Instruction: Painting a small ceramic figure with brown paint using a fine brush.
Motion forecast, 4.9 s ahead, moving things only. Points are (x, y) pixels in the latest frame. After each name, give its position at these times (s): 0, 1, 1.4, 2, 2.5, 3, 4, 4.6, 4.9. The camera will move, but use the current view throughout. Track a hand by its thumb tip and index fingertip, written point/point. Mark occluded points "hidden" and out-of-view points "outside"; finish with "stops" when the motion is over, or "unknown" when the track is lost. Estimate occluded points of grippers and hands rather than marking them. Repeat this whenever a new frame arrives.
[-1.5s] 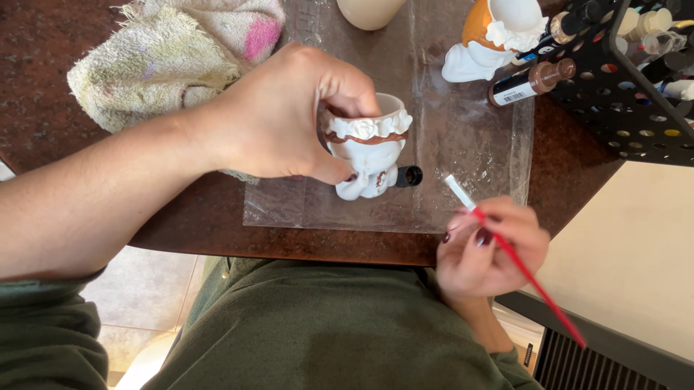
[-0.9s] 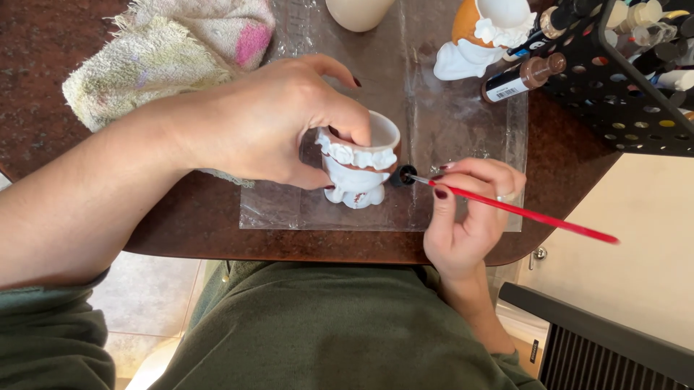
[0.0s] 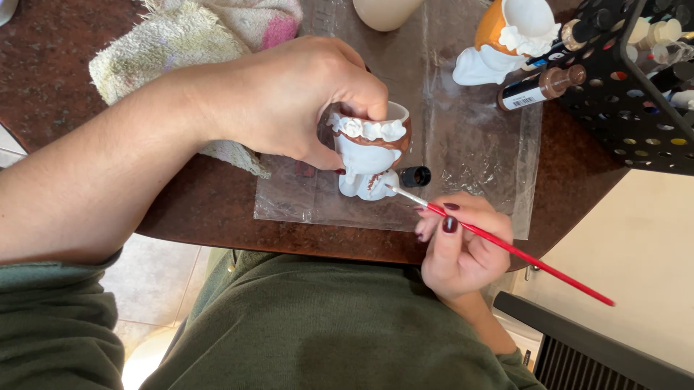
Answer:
white ceramic figure with brown hair: (371, 149) (369, 149) (370, 150) (352, 154) (324, 172) (322, 179) (322, 186) stops
red fine paintbrush: (500, 244) (491, 243) (498, 255) (525, 195) (498, 187) (485, 269) (466, 257) stops
left hand: (342, 168)/(363, 137) (339, 167)/(364, 134) (337, 169)/(364, 137) (333, 173)/(327, 168) (309, 202)/(298, 188) (312, 208)/(297, 200) (315, 217)/(300, 203) stops
right hand: (453, 219)/(459, 209) (444, 218)/(449, 204) (450, 226)/(456, 216) (463, 170)/(465, 172) (442, 171)/(446, 173) (441, 244)/(444, 232) (416, 236)/(418, 224) stops

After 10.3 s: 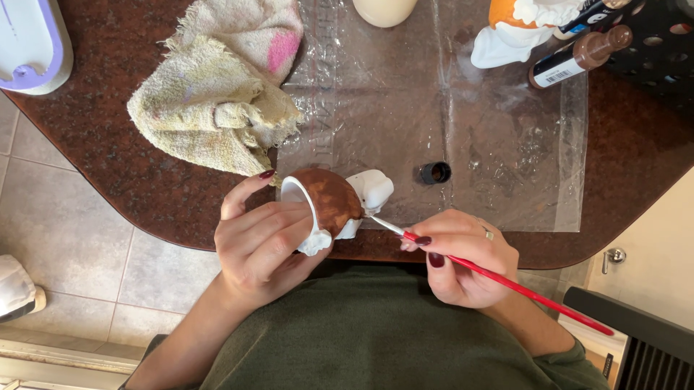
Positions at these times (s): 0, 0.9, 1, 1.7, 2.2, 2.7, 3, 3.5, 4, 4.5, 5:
white ceramic figure with brown hair: (334, 203) (332, 197) (331, 199) (333, 202) (332, 202) (333, 203) (333, 203) (344, 181) (360, 177) (358, 186) (348, 190)
red fine paintbrush: (490, 275) (493, 273) (491, 277) (483, 278) (488, 281) (487, 283) (482, 283) (513, 300) (544, 190) (584, 197) (526, 280)
left hand: (332, 233)/(312, 224) (325, 229)/(305, 218) (326, 230)/(306, 222) (331, 235)/(309, 222) (330, 234)/(310, 224) (331, 235)/(311, 224) (331, 233)/(311, 225) (339, 216)/(329, 190) (348, 210)/(342, 172) (348, 219)/(345, 172) (342, 221)/(342, 174)
right hand: (431, 251)/(434, 242) (424, 246)/(436, 234) (425, 248)/(435, 237) (416, 249)/(426, 238) (418, 249)/(428, 242) (419, 251)/(432, 242) (415, 251)/(429, 244) (459, 247)/(469, 244) (456, 171)/(462, 175) (473, 178)/(479, 180) (437, 240)/(445, 228)

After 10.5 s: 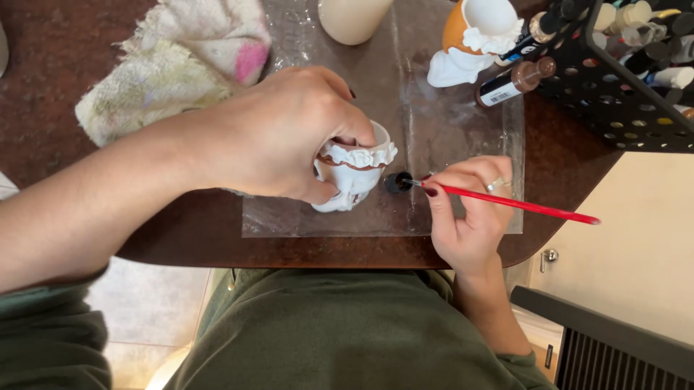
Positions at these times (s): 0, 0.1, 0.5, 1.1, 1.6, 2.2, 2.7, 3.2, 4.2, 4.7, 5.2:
white ceramic figure with brown hair: (354, 167) (353, 166) (347, 164) (333, 162) stops
red fine paintbrush: (504, 202) (497, 198) (550, 214) (472, 264) (454, 276) (448, 276) (447, 274) (456, 276) stops
left hand: (327, 188)/(365, 148) (325, 190)/(359, 158) (324, 187)/(356, 159) (316, 182)/(340, 155) (312, 185)/(341, 159) (313, 186)/(344, 157) (311, 187)/(339, 161) (312, 188)/(341, 159) (318, 180)/(335, 152) stops
right hand: (426, 178)/(432, 180) (425, 178)/(431, 180) (486, 194)/(484, 192) (402, 222)/(414, 209) (388, 221)/(386, 219) (382, 218)/(386, 215) (384, 218)/(393, 213) (392, 221)/(386, 221) stops

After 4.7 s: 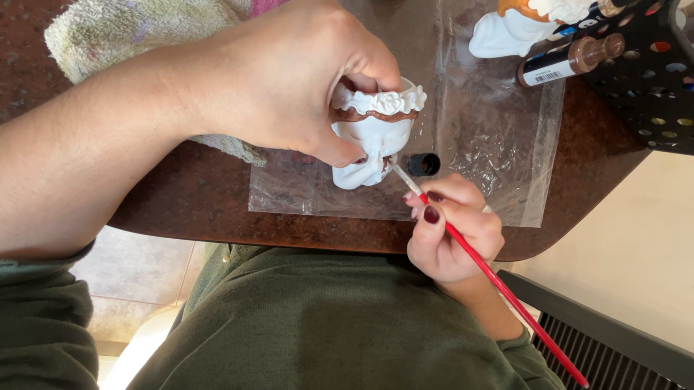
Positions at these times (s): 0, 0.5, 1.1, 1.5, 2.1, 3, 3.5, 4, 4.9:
left hand: (347, 151)/(371, 120) (346, 154)/(373, 117) (346, 155)/(377, 121) (346, 155)/(376, 124) (331, 156)/(374, 122) stops
right hand: (422, 206)/(415, 207) (423, 207)/(415, 210) (418, 207)/(412, 208) (425, 205)/(417, 204) (424, 220)/(431, 208) (410, 216)/(420, 206) (412, 212)/(421, 201) (414, 208)/(424, 198) (416, 215)/(424, 205)

